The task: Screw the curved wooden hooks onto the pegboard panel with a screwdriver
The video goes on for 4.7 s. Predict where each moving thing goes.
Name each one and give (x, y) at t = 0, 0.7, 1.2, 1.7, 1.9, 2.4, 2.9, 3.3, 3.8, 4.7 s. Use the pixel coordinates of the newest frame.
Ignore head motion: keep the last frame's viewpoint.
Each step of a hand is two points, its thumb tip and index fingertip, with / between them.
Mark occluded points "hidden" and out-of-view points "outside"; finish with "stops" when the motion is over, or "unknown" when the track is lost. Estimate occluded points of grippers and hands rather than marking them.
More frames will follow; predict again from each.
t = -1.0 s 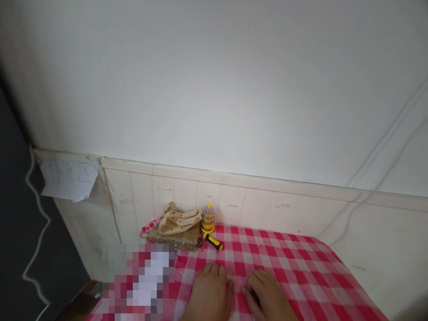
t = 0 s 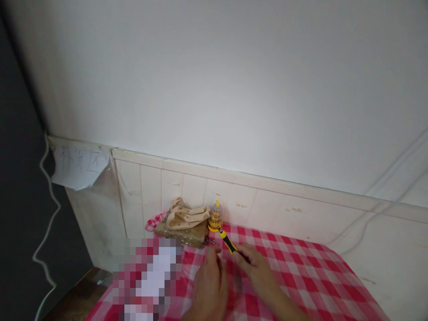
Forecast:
yellow and black screwdriver: (229, 243) (230, 263) (234, 270) (233, 269) (221, 256) (216, 249) (222, 245) (213, 243) (218, 254) (211, 257)
clear and yellow screwdriver bit case: (216, 218) (216, 218) (216, 218) (216, 218) (216, 218) (216, 217) (220, 215) (226, 218) (219, 222) (219, 221)
left hand: (223, 258)/(224, 253) (229, 265)/(235, 262) (236, 274)/(239, 270) (235, 270)/(236, 268) (224, 252)/(225, 252) (222, 249)/(218, 244) (223, 259)/(231, 256) (218, 261)/(220, 246) (230, 271)/(226, 266) (225, 279)/(226, 275)
right hand: (231, 249)/(227, 253) (237, 258)/(228, 251) (239, 247)/(237, 262) (219, 242)/(217, 239) (214, 243)/(215, 248) (217, 219)/(220, 212) (218, 214)/(220, 211) (225, 217)/(226, 213) (218, 221)/(219, 216) (216, 230)/(211, 226)

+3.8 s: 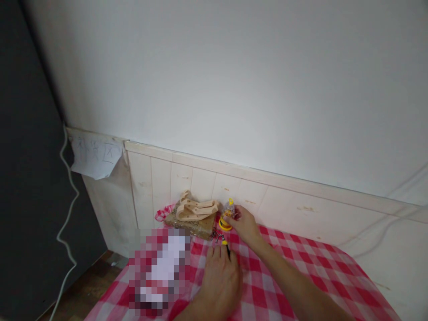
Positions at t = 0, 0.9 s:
left hand: (238, 264)/(233, 259) (232, 271)/(233, 268)
right hand: (226, 216)/(227, 210) (225, 224)/(219, 219)

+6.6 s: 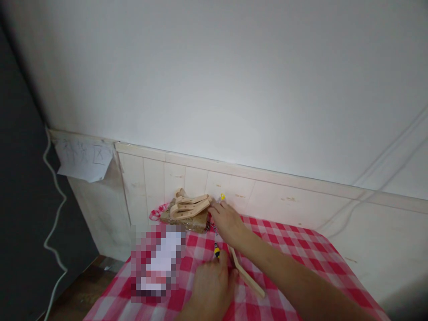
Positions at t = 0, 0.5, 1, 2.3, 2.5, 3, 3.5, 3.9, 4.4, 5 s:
curved wooden hook: hidden (187, 211) (198, 211) (248, 273) stops
curved wooden hook: hidden hidden hidden (186, 205) (186, 204) (240, 233) (253, 274) (258, 278) stops
curved wooden hook: hidden hidden hidden hidden hidden (191, 199) (191, 199) (191, 199) (185, 197) (247, 239)
left hand: (229, 268)/(224, 255) (229, 268)/(224, 250) (227, 268)/(224, 258) (229, 272)/(227, 264) stops
right hand: (212, 215)/(210, 214) (196, 212)/(197, 211) (219, 223)/(216, 224) (196, 207)/(197, 208) (197, 206)/(198, 208) (255, 242)/(251, 246) (282, 287)/(277, 297) (229, 226)/(227, 229) (197, 200)/(199, 202) (265, 252)/(260, 256)

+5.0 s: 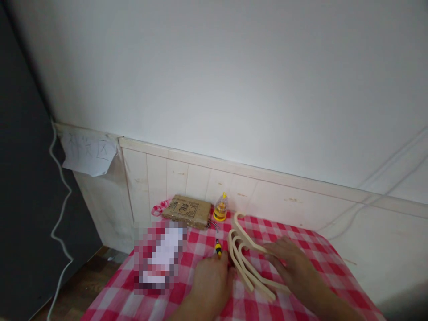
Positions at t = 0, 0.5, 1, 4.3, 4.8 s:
yellow and black screwdriver: (219, 250) (218, 249) (219, 251) (220, 261) (220, 261)
curved wooden hook: (248, 238) (265, 275) hidden (265, 274) (265, 274)
smartphone: (164, 254) (164, 254) (164, 254) (172, 216) (182, 210)
left hand: (229, 267)/(227, 264) (228, 267)/(227, 263) (229, 266)/(227, 263) (172, 225)/(157, 221) (181, 220)/(172, 213)
right hand: (266, 251)/(260, 256) (287, 277)/(289, 296) (235, 242)/(228, 243) unknown

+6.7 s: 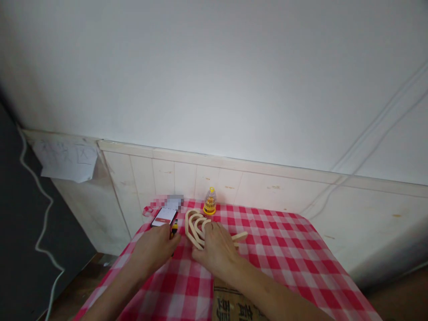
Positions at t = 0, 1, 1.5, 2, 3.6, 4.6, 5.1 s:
yellow and black screwdriver: (174, 231) (192, 251) stops
clear and yellow screwdriver bit case: (210, 202) (210, 200) (221, 203) (232, 206) stops
curved wooden hook: (191, 236) (235, 229) (232, 219) (185, 208) (189, 226) (184, 226) (191, 225)
curved wooden hook: (196, 234) (243, 231) (244, 223) (191, 208) (196, 230) (191, 231) (198, 228)
curved wooden hook: (200, 230) (252, 232) (252, 223) (196, 205) (204, 226) (199, 225) (206, 225)
curved wooden hook: (203, 226) (259, 232) (258, 224) (201, 205) (206, 229) (206, 230) (212, 227)
bunch of small metal screws: (202, 219) (202, 219) (202, 219) hidden (205, 216) (223, 228) (233, 234)
left hand: (176, 231)/(170, 241) (212, 207)/(205, 199) (239, 209)/(236, 205) (179, 220)/(184, 212) (197, 211)/(199, 203) (195, 209)/(195, 197) (200, 206)/(198, 205)
right hand: (202, 247)/(201, 234) (251, 242)/(250, 233) (248, 233)/(251, 217) (190, 216)/(193, 208) (201, 219)/(200, 220) unknown

